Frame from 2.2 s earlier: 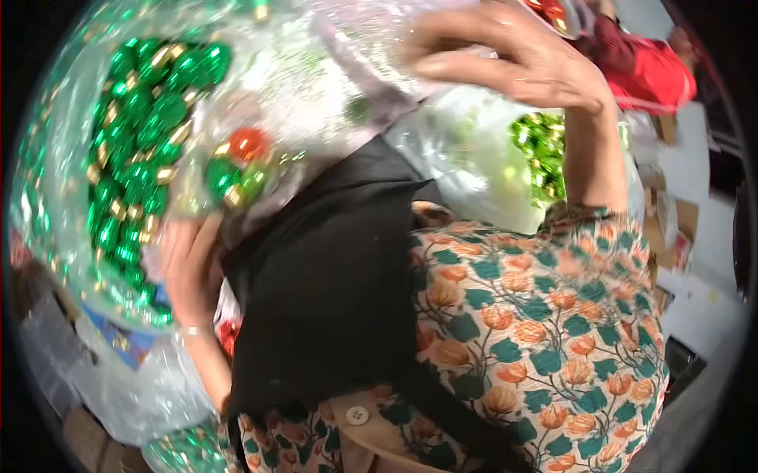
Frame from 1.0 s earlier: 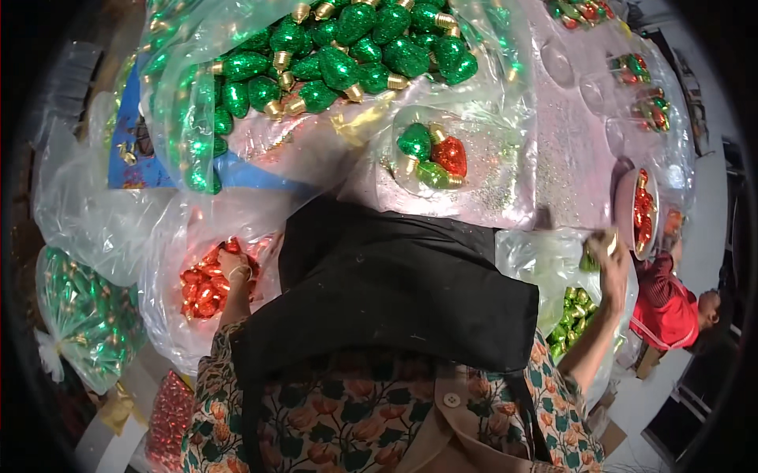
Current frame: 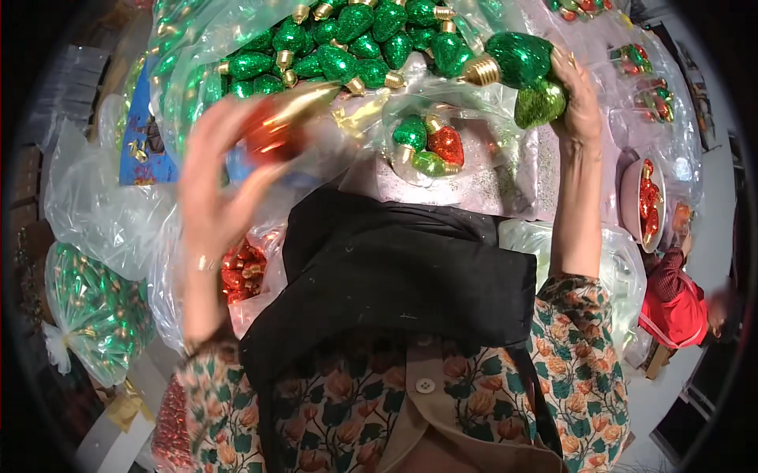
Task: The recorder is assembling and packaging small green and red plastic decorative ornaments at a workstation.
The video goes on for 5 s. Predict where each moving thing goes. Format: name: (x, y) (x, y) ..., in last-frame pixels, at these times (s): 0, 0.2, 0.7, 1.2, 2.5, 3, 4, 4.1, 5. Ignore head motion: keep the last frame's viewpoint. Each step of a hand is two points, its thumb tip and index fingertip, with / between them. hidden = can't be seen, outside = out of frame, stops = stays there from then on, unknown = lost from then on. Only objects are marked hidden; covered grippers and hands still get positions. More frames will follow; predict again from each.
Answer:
red bulb ornament: (275, 130) (430, 127) (429, 158) (431, 156) hidden hidden hidden hidden hidden
green bulb ornament: (514, 59) (527, 109) (486, 138) (455, 133) (424, 131) (464, 138) stops
lime bulb ornament: (539, 103) (555, 143) hidden hidden hidden (472, 155) (424, 118) (424, 119) (450, 118)
left hand: (272, 159)/(258, 101) (406, 135)/(447, 104) (423, 154)/(446, 139) (397, 160)/(399, 155) (433, 191)/(423, 178) (425, 187)/(423, 183) (427, 186)/(431, 182) (428, 185)/(434, 180) (458, 204)/(456, 166)
right hand: (556, 48)/(538, 38) (565, 100)/(548, 82) (486, 135)/(492, 104) (485, 145)/(485, 123) (461, 155)/(465, 150) (459, 150)/(469, 125) (448, 128)/(442, 97) (449, 132)/(441, 101) (493, 138)/(497, 131)

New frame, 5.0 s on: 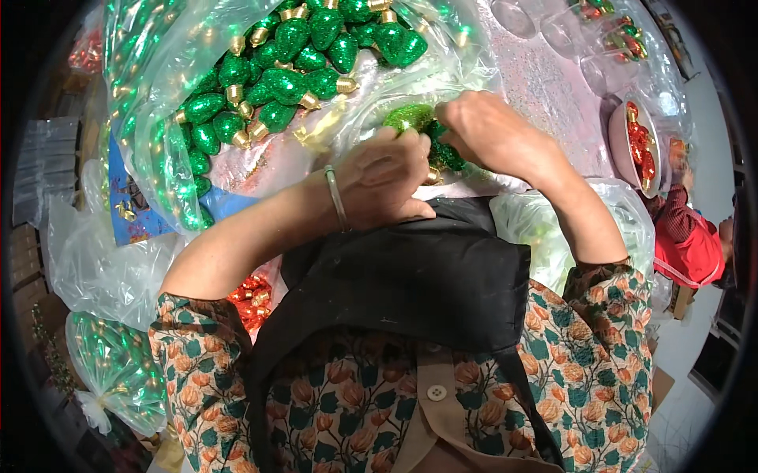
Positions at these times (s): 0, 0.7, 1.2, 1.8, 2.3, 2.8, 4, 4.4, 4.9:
lime bulb ornament: (410, 118) (369, 116) (369, 116) (369, 116) (369, 116) (369, 116) hidden hidden hidden
red bulb ornament: hidden hidden hidden hidden hidden hidden (398, 112) (399, 94) (391, 88)
green bulb ornament: hidden hidden hidden hidden (395, 39) (416, 47) (447, 124) (422, 129) (405, 123)
lime bulb ornament: hidden hidden hidden hidden (493, 71) (461, 80) (481, 138) (456, 125) (461, 118)
left hand: (429, 204)/(420, 167) (380, 175)/(389, 150) (403, 157)/(423, 125) (404, 151)/(427, 108) (182, 289)/(186, 287) (272, 265)/(268, 261) (373, 130)/(399, 88) (383, 112)/(414, 77) (397, 95)/(410, 75)
right hand: (454, 131)/(457, 124) (452, 150)/(457, 131) (560, 249)/(568, 235) (552, 241)/(543, 234) (465, 56)/(475, 49) (425, 50)/(444, 26) (449, 145)/(452, 94) (428, 145)/(427, 96) (414, 142)/(412, 92)

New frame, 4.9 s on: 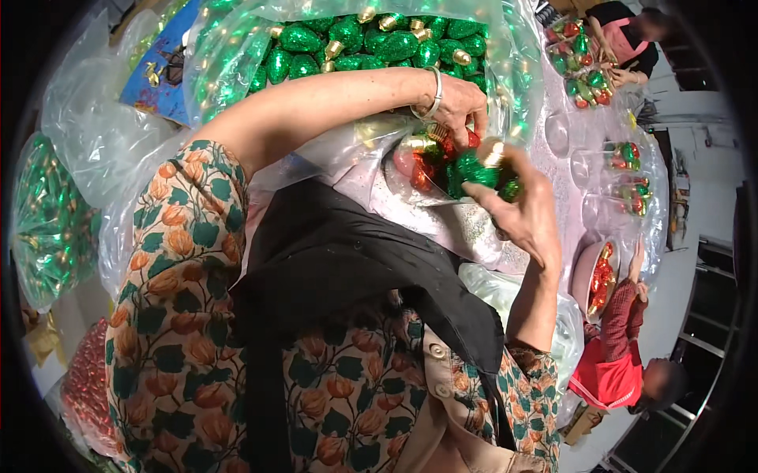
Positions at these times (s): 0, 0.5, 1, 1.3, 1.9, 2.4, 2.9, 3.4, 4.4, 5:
clear plastic cup: (426, 168) (426, 168) (426, 168) (426, 168) (426, 168) (426, 168) (426, 168) (426, 168) (426, 168) (540, 218)
red bulb ornament: (456, 141) (452, 130) (466, 132) (468, 127) (461, 127) (454, 120) (458, 123) (457, 124) (454, 113) (572, 193)
green bulb ornament: (476, 169) (460, 152) (467, 159) (465, 155) (457, 161) (479, 171) (479, 171) (479, 171) (479, 171) (606, 221)
lime bulb ornament: (509, 189) (501, 174) (492, 185) (494, 192) (498, 204) (494, 185) (488, 164) (488, 152) (468, 145) (576, 219)
left hand: (459, 149)/(475, 140) (462, 138)/(469, 132) (457, 138)/(470, 124) (455, 130)/(465, 122) (446, 121)/(448, 113) (444, 131)/(445, 112) (456, 175)/(454, 140) (457, 177)/(451, 140) (438, 171)/(472, 139) (431, 139)/(458, 105)
right hand: (468, 187)/(484, 152) (471, 169)/(477, 133) (482, 175)/(481, 146) (460, 170)/(466, 136) (461, 181)/(463, 155) (468, 176)/(469, 160) (452, 95)/(467, 104) (471, 135)/(486, 125) (475, 161)/(480, 156) (555, 246)/(566, 248)

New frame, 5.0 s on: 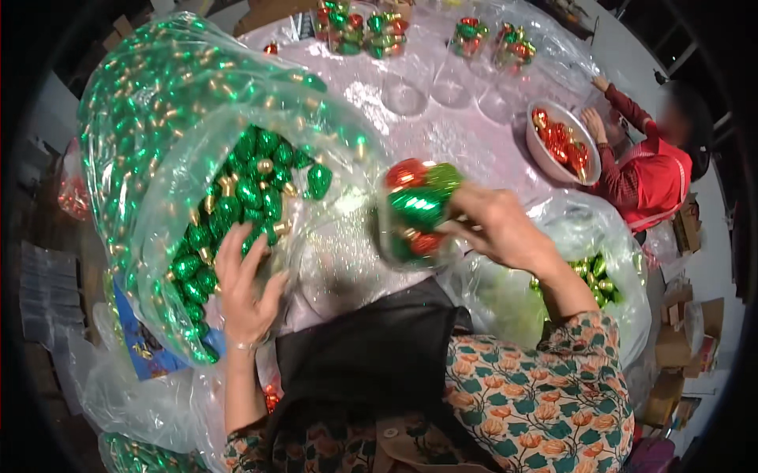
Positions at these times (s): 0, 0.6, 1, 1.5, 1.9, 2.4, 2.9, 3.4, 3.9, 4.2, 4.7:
clear plastic cup: (417, 215) (353, 69) (368, 37) (370, 47) stops
clear plastic cup: (405, 95) (403, 94) (402, 94) (399, 93) (328, 257) stops
red bulb ornament: (406, 176) (351, 48) (366, 20) hidden hidden hidden hidden hidden hidden hidden hidden
green bulb ornament: (417, 207) (342, 58) (362, 26) hidden hidden hidden hidden hidden hidden hidden hidden
red bulb ornament: hidden hidden hidden hidden hidden hidden (206, 379) (206, 334) (217, 245) (325, 217) (308, 265)
green bulb ornament: hidden hidden hidden hidden hidden hidden (237, 255) (236, 255) (235, 212) (351, 197) (332, 272)
left hand: (280, 272)/(264, 236) (243, 321)/(233, 310) (232, 330)/(227, 324) (211, 362)/(210, 359) (255, 423)/(258, 423) (266, 386)/(247, 377) (212, 369)/(205, 370) (235, 268)/(218, 252) (256, 223)/(199, 196) (349, 218)/(317, 175) (303, 290)/(295, 274)
right hand: (449, 225)/(461, 213) (360, 66)/(360, 60) (377, 37)/(381, 18) (405, 92)/(400, 78) (361, 225)/(350, 207) (514, 170)/(517, 162) (526, 229)/(522, 228) (521, 265)/(511, 266) (522, 280)/(512, 281) (534, 278)/(526, 279) (547, 273)/(556, 270)

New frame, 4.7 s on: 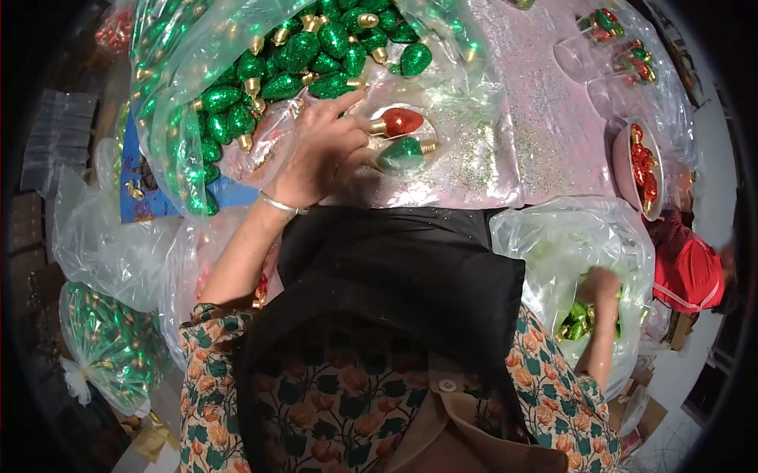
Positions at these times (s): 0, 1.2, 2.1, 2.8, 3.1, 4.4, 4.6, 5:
lime bulb ornament: (586, 290) (425, 122) (421, 136) stops
red bulb ornament: hidden hidden hidden hidden hidden (420, 160) (426, 151) (425, 135)
green bulb ornament: hidden hidden hidden hidden (379, 44) (453, 197) (449, 208) (449, 206)
lime bulb ornament: hidden hidden hidden (605, 257) hidden (476, 187) (478, 174) (483, 145)
left hand: (367, 159)/(366, 138) (397, 176)/(393, 170) (361, 170)/(368, 148) (260, 279)/(252, 280) (250, 256)/(231, 267) (395, 155)/(427, 133) (404, 143)/(416, 132) (419, 132)/(413, 125)
right hand: (584, 274)/(593, 276) (412, 124)/(420, 111) (560, 271)/(564, 273) (594, 248)/(596, 248) (367, 64)/(381, 42) (478, 201)/(450, 167) (473, 198)/(442, 182) (473, 200)/(440, 183)

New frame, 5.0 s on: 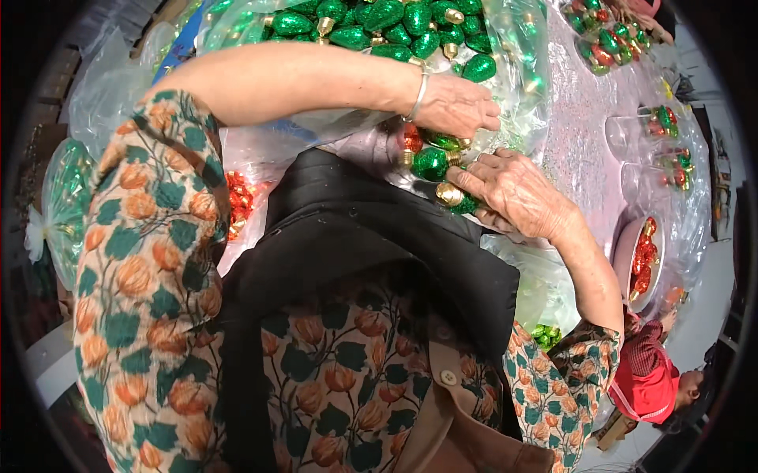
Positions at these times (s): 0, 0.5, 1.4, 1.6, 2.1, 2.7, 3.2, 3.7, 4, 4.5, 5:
red bulb ornament: (465, 129) (469, 118) hidden hidden (444, 112) (442, 88) (455, 94) (467, 101) (473, 100) (473, 100) (469, 106)
green bulb ornament: (459, 199) (474, 47) (453, 50) (486, 65) (464, 97) (430, 96) (457, 108) hidden hidden hidden hidden
lime bulb ornament: (515, 159) (534, 124) (501, 87) (532, 94) (507, 117) hidden hidden (510, 137) (549, 127) (505, 161) (505, 161)
left hand: (459, 125)/(457, 117) (479, 104)/(475, 103) (465, 114)/(467, 110) (458, 121)/(458, 122) (420, 138)/(424, 136) (431, 154)/(423, 131) (448, 148)/(444, 114) (439, 138)/(462, 109) (432, 132)/(445, 107) (438, 136)/(454, 106) (441, 136)/(447, 104)
right hand: (483, 203)/(461, 173) (515, 105)/(520, 79) (462, 67)/(465, 41) (497, 102)/(499, 41) (496, 116)/(479, 74) (459, 102)/(457, 89) (478, 113)/(481, 109) (475, 130)/(473, 129) (524, 53)/(531, 78) (500, 88)/(504, 85) (479, 117)/(477, 107)

